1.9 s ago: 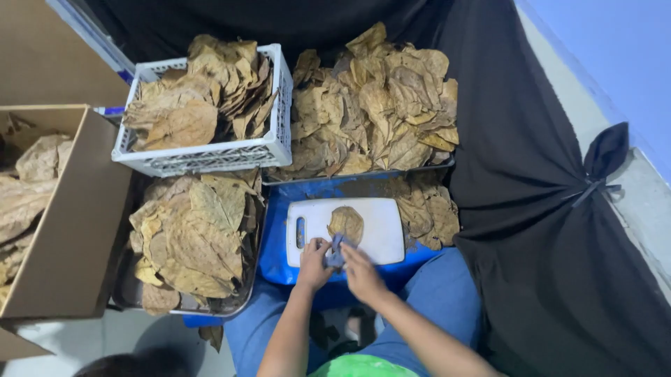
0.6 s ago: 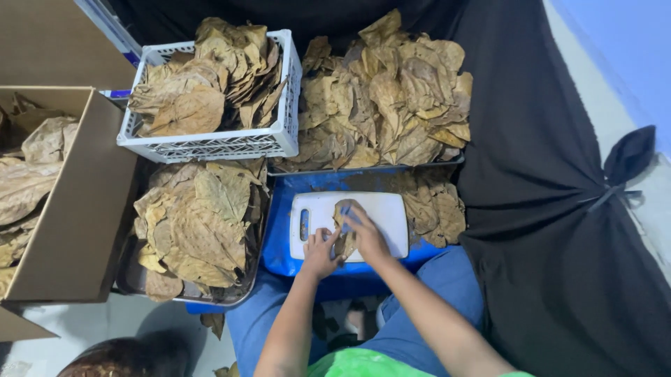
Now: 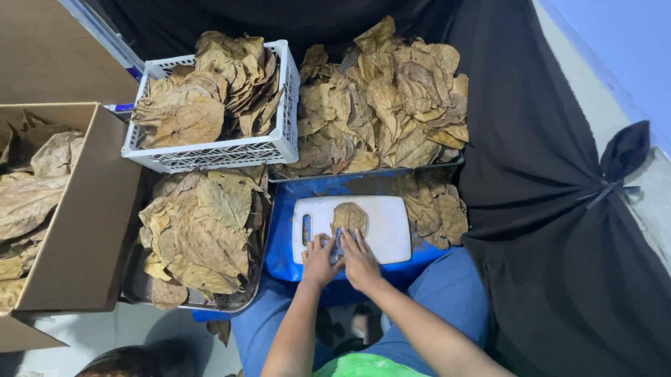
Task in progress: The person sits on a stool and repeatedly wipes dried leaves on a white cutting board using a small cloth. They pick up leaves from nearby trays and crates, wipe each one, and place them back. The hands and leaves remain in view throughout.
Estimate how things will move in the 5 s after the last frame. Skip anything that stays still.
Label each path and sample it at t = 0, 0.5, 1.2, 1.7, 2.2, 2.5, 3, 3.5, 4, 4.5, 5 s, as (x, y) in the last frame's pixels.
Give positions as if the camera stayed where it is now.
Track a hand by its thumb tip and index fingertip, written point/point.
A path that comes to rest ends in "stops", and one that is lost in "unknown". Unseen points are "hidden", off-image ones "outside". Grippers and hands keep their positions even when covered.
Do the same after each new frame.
small blue-grey cloth: (339, 244) (338, 209) (338, 251) (340, 221) (344, 214) (349, 244) (353, 233) (357, 206) (340, 253) (351, 227) (356, 211)
right hand: (348, 258)/(340, 237) (348, 227)/(340, 207) (343, 274)/(336, 255) (350, 242)/(340, 222) (354, 223)/(344, 210) (360, 255)/(348, 242) (345, 256)/(345, 234) (360, 226)/(353, 209) (340, 273)/(340, 256) (343, 247)/(351, 225) (361, 222)/(354, 211)

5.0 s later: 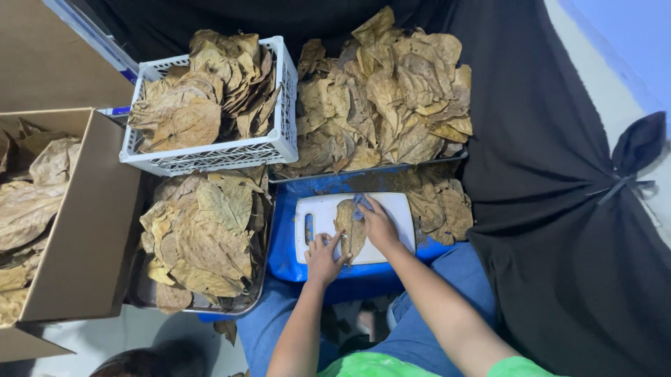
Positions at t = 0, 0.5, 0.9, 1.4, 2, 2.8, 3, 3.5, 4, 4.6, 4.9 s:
small blue-grey cloth: (360, 206) (342, 245) (338, 220) (341, 205) (381, 212) stops
narrow dried brown leaf: (350, 225) (353, 222) (351, 223) (350, 232) (351, 226) (232, 202) (214, 201) (207, 195) stops
rounded dried brown leaf: (385, 93) (385, 93) (385, 93) (385, 93) (385, 93) (385, 93) (385, 93) (385, 93) (388, 97) (357, 111) (351, 203)
left hand: (352, 254)/(341, 230) (347, 256)/(341, 235) (347, 256)/(340, 232) (349, 257)/(340, 232) (341, 255)/(336, 230) (338, 259)/(334, 245) (334, 256)/(328, 241) (344, 257)/(333, 232) (342, 254)/(332, 231) (344, 253)/(335, 232) (346, 252)/(331, 227)
right hand: (365, 217)/(357, 206) (347, 261)/(346, 243) (347, 238)/(341, 221) (353, 216)/(343, 202) (362, 267)/(350, 240) (262, 221)/(238, 207) (224, 216)/(204, 208) (338, 174)/(325, 157) (395, 132)/(393, 120) (373, 162)/(367, 142) (363, 248)/(352, 226)

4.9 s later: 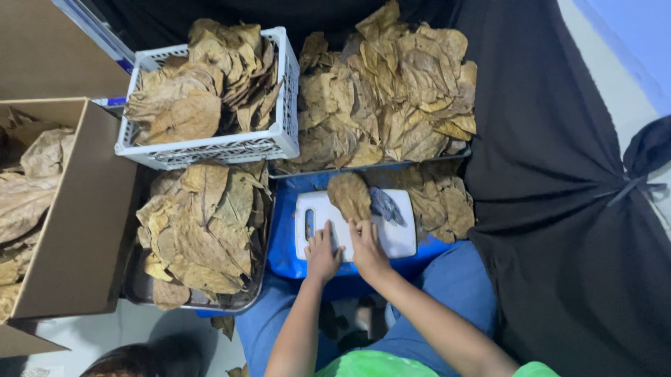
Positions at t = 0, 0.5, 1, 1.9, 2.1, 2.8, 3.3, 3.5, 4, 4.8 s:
small blue-grey cloth: (387, 206) (377, 201) (362, 237) (344, 200) (348, 200) (352, 237) (356, 201) (354, 201) (344, 243) (337, 210)
rounded dried brown leaf: (350, 198) (346, 221) (348, 219) (340, 218) (341, 220) (352, 216) (348, 217) (346, 219) (353, 218) (353, 219)
left hand: (344, 247)/(329, 222) (353, 241)/(331, 221) (358, 257)/(337, 224) (355, 257)/(331, 220) (355, 258)/(332, 221) (350, 257)/(336, 221) (355, 259)/(335, 220) (357, 259)/(337, 222) (348, 261)/(338, 224) (350, 259)/(330, 219)
right hand: (361, 243)/(350, 221) (379, 223)/(369, 206) (368, 256)/(356, 242) (345, 215)/(345, 195) (354, 211)/(347, 197) (344, 259)/(350, 237) (344, 222)/(351, 201) (354, 212)/(351, 198) (349, 255)/(339, 246) (338, 225)/(336, 206)

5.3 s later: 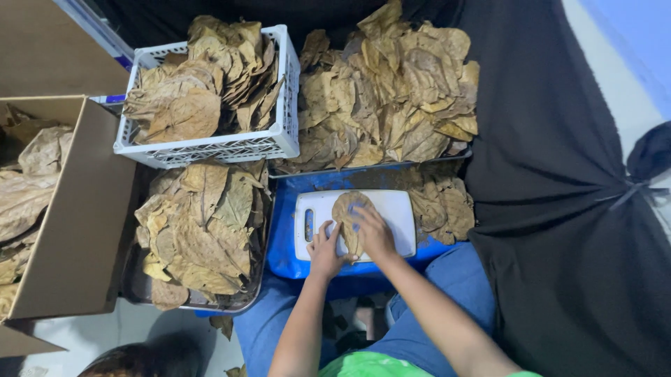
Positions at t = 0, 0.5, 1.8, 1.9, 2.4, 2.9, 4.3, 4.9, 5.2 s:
small blue-grey cloth: (358, 216) (348, 235) (348, 240) (349, 240) (343, 221) (342, 201) (349, 198) (345, 237) (348, 230)
right hand: (361, 227)/(350, 219) (359, 253)/(347, 234) (358, 258)/(345, 243) (360, 258)/(346, 243) (351, 235)/(339, 215) (349, 219)/(340, 201) (345, 213)/(345, 193) (339, 253)/(342, 236) (341, 246)/(351, 224)

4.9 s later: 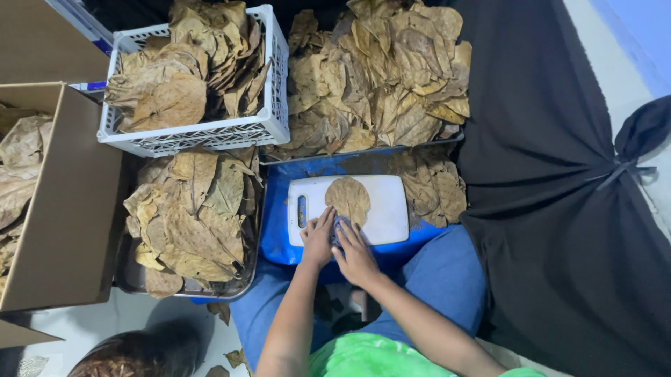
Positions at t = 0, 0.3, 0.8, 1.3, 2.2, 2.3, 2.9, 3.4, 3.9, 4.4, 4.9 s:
small blue-grey cloth: (340, 230) (342, 223) (347, 192) (348, 193) (358, 198) (357, 191) (347, 205) (345, 223) (355, 190) (357, 189) (338, 223)
left hand: (337, 245)/(332, 211) (340, 242)/(335, 211) (346, 241)/(336, 211) (348, 241)/(337, 210) (351, 238)/(336, 205) (353, 237)/(336, 205) (351, 240)/(337, 210) (344, 241)/(335, 208) (350, 241)/(336, 209) (351, 240)/(336, 209) (341, 241)/(324, 202)
right hand: (333, 248)/(336, 230) (336, 241)/(346, 218) (338, 208)/(347, 187) (351, 206)/(345, 193) (344, 215)/(353, 193) (344, 207)/(353, 185) (357, 218)/(342, 207) (336, 244)/(343, 220) (344, 209)/(352, 187) (361, 203)/(354, 189) (332, 243)/(335, 222)

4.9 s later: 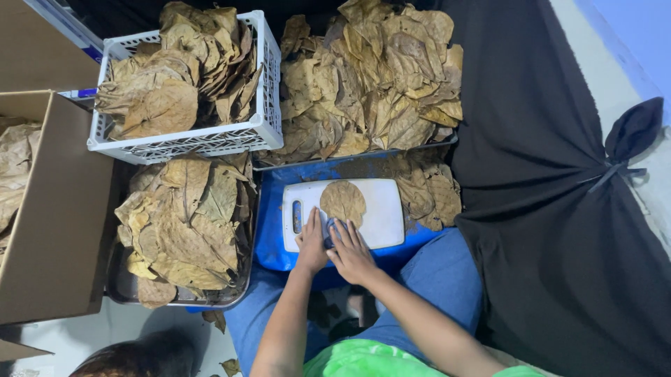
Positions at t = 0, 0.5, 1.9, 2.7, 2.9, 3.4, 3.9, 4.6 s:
small blue-grey cloth: (332, 231) (327, 204) (333, 225) (332, 195) (337, 202) (341, 231) (340, 202) (338, 208)
left hand: (336, 250)/(318, 209) (345, 250)/(320, 211) (334, 246)/(324, 215) (345, 250)/(332, 218) stops
right hand: (327, 252)/(330, 230) (325, 219)/(325, 195) (334, 245)/(328, 221) (341, 210)/(329, 190) (347, 213)/(333, 202) (335, 254)/(339, 229) (333, 220)/(336, 198) (349, 219)/(337, 206)

